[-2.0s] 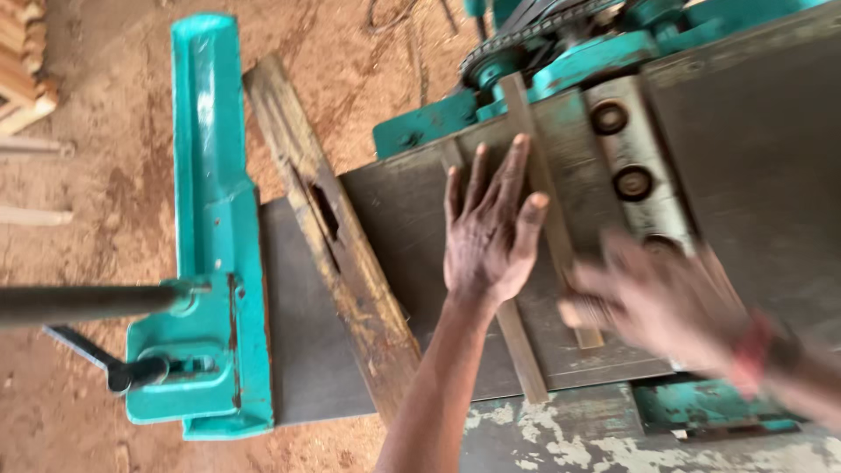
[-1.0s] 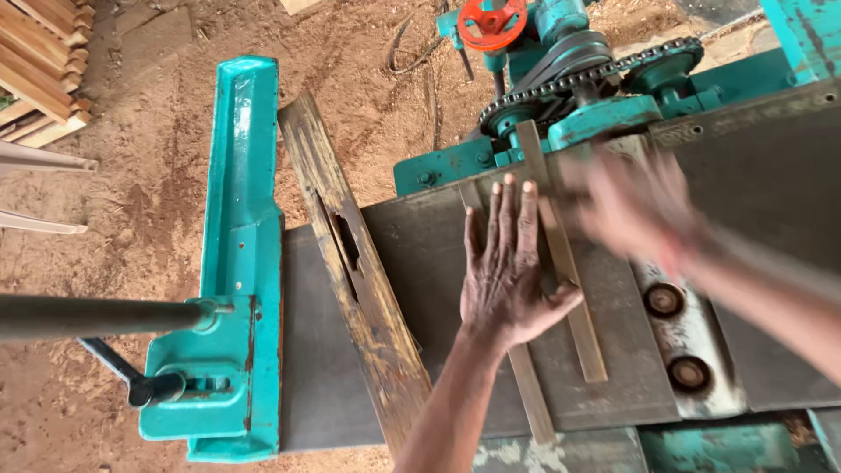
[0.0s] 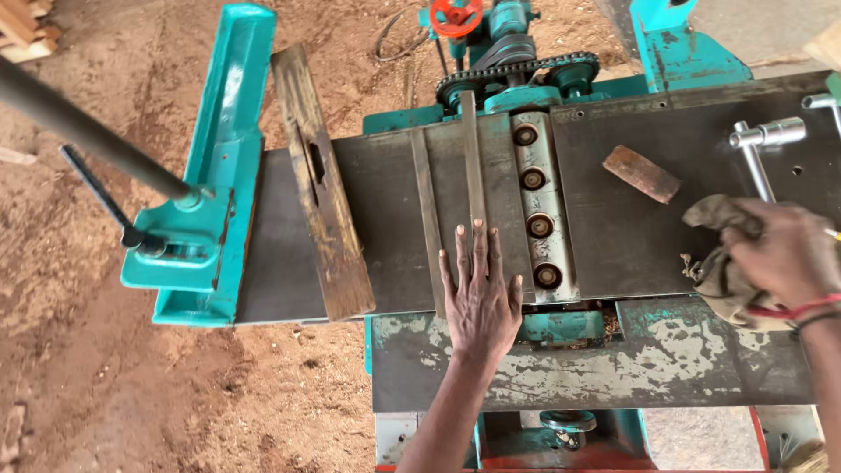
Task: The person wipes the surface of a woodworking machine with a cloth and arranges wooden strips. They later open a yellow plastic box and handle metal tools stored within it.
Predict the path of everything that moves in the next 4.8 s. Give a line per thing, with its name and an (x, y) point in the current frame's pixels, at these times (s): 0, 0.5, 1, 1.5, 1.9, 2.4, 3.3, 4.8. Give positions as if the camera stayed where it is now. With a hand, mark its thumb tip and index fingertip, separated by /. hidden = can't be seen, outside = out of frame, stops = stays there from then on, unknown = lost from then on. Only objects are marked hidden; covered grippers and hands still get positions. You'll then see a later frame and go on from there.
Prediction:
long steel planer blade: (474, 188) (474, 188) (474, 188) (468, 180) (482, 178) (411, 177) (516, 201) (417, 217)
dirty olive-brown cloth: (729, 260) (522, 264) (490, 121) (540, 177) (566, 169) (457, 272) (493, 229) (448, 251)
left hand: (518, 274)/(489, 226) (500, 322)/(493, 306) (492, 330)/(482, 280) (494, 249)/(458, 216) (498, 248)/(464, 223) (406, 225)/(417, 240) (480, 258)/(483, 289) (356, 192)/(306, 202)
right hand: (728, 231)/(739, 205) (487, 277)/(468, 243) (446, 109)/(439, 95) (547, 184)/(563, 146) (594, 174)/(592, 149) (450, 299)/(440, 236) (548, 203)/(503, 204) (433, 235)/(467, 234)

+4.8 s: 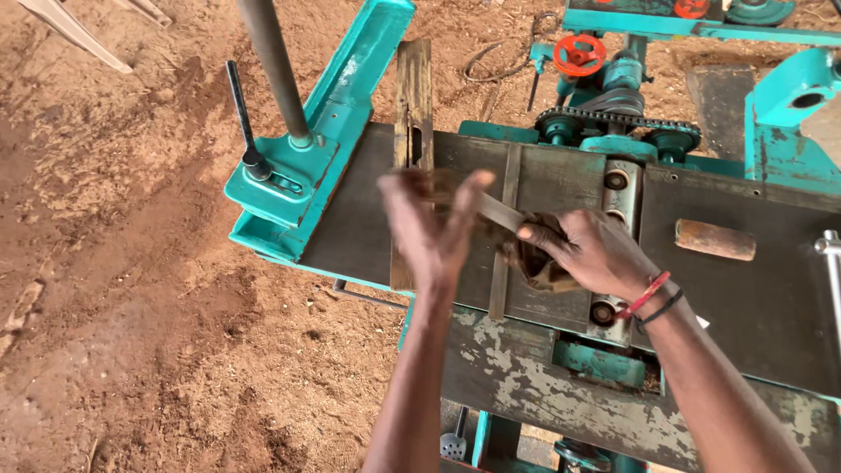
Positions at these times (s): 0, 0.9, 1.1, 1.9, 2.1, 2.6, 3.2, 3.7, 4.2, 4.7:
long steel planer blade: (510, 218) (511, 193) (558, 178) (658, 184) (639, 182) (559, 242) (640, 243) (662, 236) stops
small brown sharpening stone: (715, 240) (715, 240) (715, 240) (715, 240) (715, 240) (715, 240) (715, 240) (716, 241) (597, 234) (526, 230)
dirty olive-brown cloth: (541, 256) (758, 210) (676, 242) (580, 226) (566, 235) outside (788, 337) (783, 361) (783, 361) hidden
left hand: (484, 173)/(427, 168) (394, 239)/(392, 253) (439, 247)/(445, 257) (520, 268)/(525, 268) (515, 274)/(518, 268) (486, 303)/(484, 319) (628, 288)/(626, 297) (592, 271)/(582, 259) (507, 276)/(473, 232) (506, 281)/(494, 240)
right hand: (522, 239)/(549, 250) (779, 246)/(763, 226) (772, 263)/(705, 213) (579, 256)/(579, 231) (572, 256)/(569, 238) (829, 147)/(838, 125) (789, 354)/(789, 353) (722, 246)/(733, 206) (603, 244)/(604, 222) (504, 234)/(520, 224)

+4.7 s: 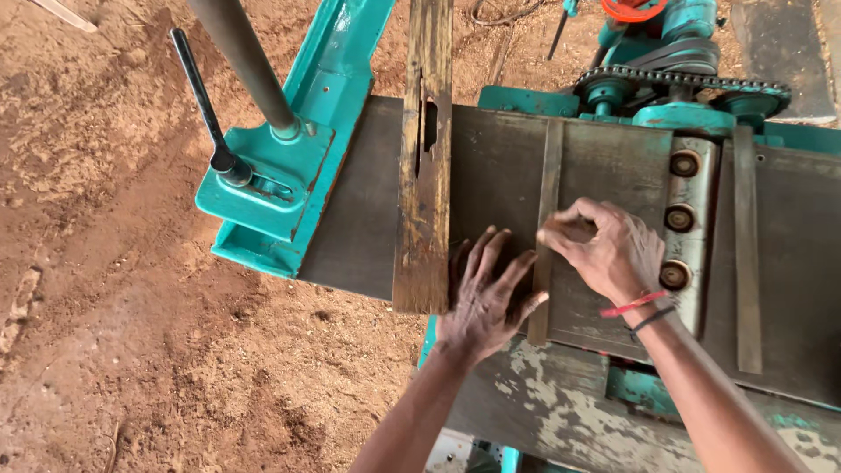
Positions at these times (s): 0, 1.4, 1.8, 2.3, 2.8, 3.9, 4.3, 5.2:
small brown sharpening stone: (572, 233) (563, 245) (567, 238) (558, 157) (575, 121) (584, 128) (574, 153) (573, 231)
left hand: (548, 298)/(532, 248) (547, 304)/(539, 265) (546, 302)/(535, 263) (540, 303)/(530, 265) (543, 305)/(534, 265) (553, 306)/(547, 268) (550, 304)/(544, 266) (551, 298)/(546, 259)
right hand: (543, 236)/(562, 223) (549, 154)/(551, 161) (535, 201)/(546, 196) (534, 159)/(543, 165) (564, 129)/(576, 132) (558, 138)/(571, 138) (556, 160)/(576, 162) (547, 225)/(557, 214)

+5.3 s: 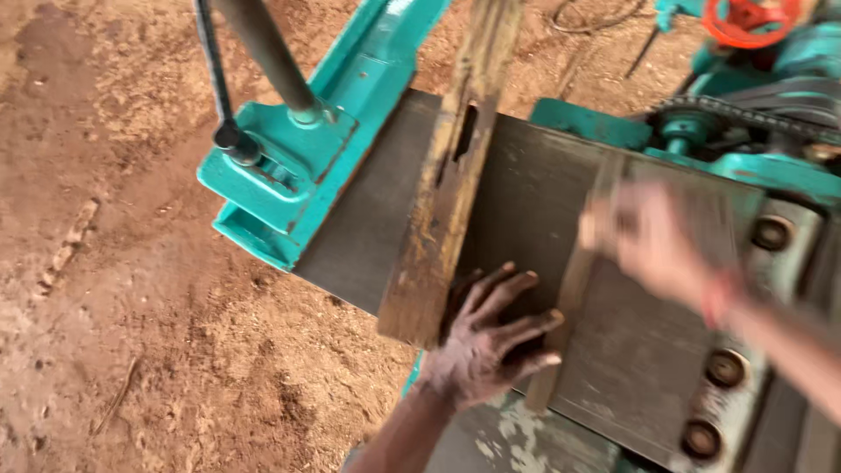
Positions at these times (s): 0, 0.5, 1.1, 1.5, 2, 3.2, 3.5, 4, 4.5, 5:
long steel planer blade: (574, 282) (574, 282) (574, 282) (574, 282) (574, 282) (574, 282) (574, 282) (574, 282) (572, 283) (554, 268)
small brown sharpening stone: (607, 223) (626, 164) (633, 182) (608, 231) (631, 185) (617, 209) (650, 127) (723, 99) (656, 341) (668, 334)
left hand: (554, 365)/(554, 317) (562, 372)/(558, 324) (561, 366)/(559, 319) (558, 364)/(555, 317) (558, 358)/(549, 304) (566, 360)/(549, 304) (565, 355)/(550, 301) (574, 371)/(557, 314) (600, 259)/(556, 233) (561, 219)/(551, 216)
right hand: (576, 229)/(586, 217) (593, 178)/(620, 177) (596, 205)/(617, 204) (570, 233)/(592, 229) (599, 201)/(618, 198) (596, 211)/(618, 206) (618, 147)/(637, 152) (689, 114)/(718, 112) (619, 341)/(653, 326) (635, 337)/(672, 322)

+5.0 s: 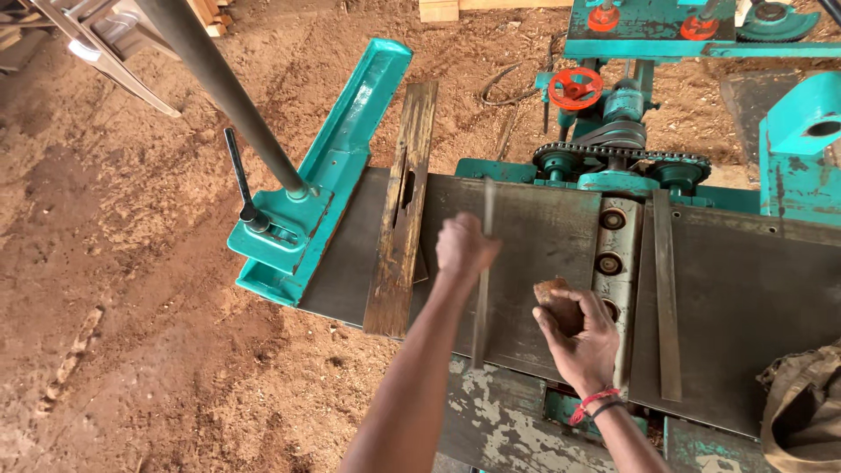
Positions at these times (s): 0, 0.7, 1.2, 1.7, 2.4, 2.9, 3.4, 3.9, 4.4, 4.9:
small brown sharpening stone: (559, 305) (581, 300) (564, 293) (503, 259) (506, 182) (497, 233) (493, 247) (501, 195) (495, 242) (495, 209)
left hand: (485, 242)/(479, 242) (481, 281)/(501, 272) (474, 309)/(476, 279) (494, 316)/(484, 284) (494, 315)/(485, 291) stops
right hand: (538, 311)/(560, 296) (560, 303)/(581, 289) (564, 282)/(559, 273) (482, 264)/(499, 251) (495, 204)/(515, 199) (481, 241)/(490, 230) (477, 255)/(490, 244) (484, 201)/(498, 192) (474, 231)/(488, 220) (486, 220)/(498, 212)

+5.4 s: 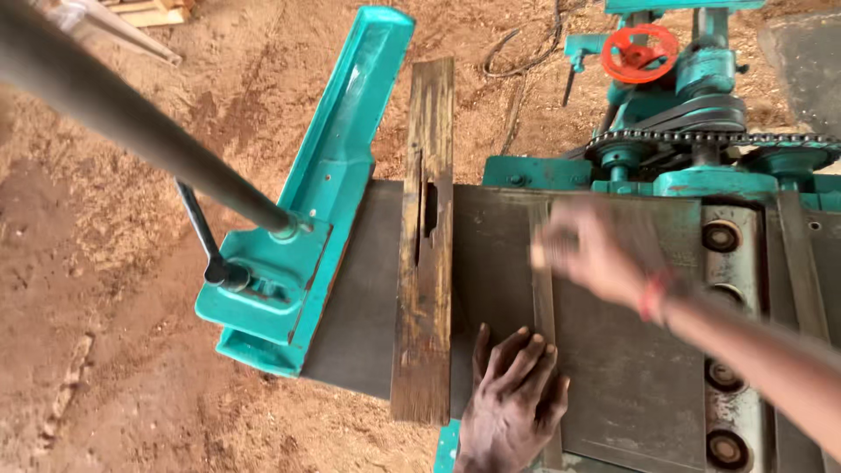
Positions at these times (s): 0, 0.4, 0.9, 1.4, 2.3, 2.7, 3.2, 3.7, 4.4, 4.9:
long steel planer blade: (545, 328) (545, 328) (545, 328) (545, 328) (542, 307) (531, 318) stops
small brown sharpening stone: (555, 246) (590, 230) (598, 291) (602, 286) (608, 285) (614, 281) (574, 310) (555, 287) (572, 302) (549, 176)
left hand: (567, 379)/(552, 348) (564, 373)/(552, 338) (567, 370)/(550, 338) (570, 370)/(554, 337) (571, 355)/(539, 334) (519, 334)/(506, 309) (548, 376)/(539, 339) (549, 369)/(539, 336) stops
right hand: (540, 257)/(558, 249) (564, 231)/(589, 218) (577, 286)/(602, 273) (583, 282)/(606, 270) (582, 283)/(611, 270) (586, 280)/(623, 263) (545, 321)/(561, 286) (536, 294)/(549, 275) (550, 314)/(564, 291) (531, 193)/(550, 181)

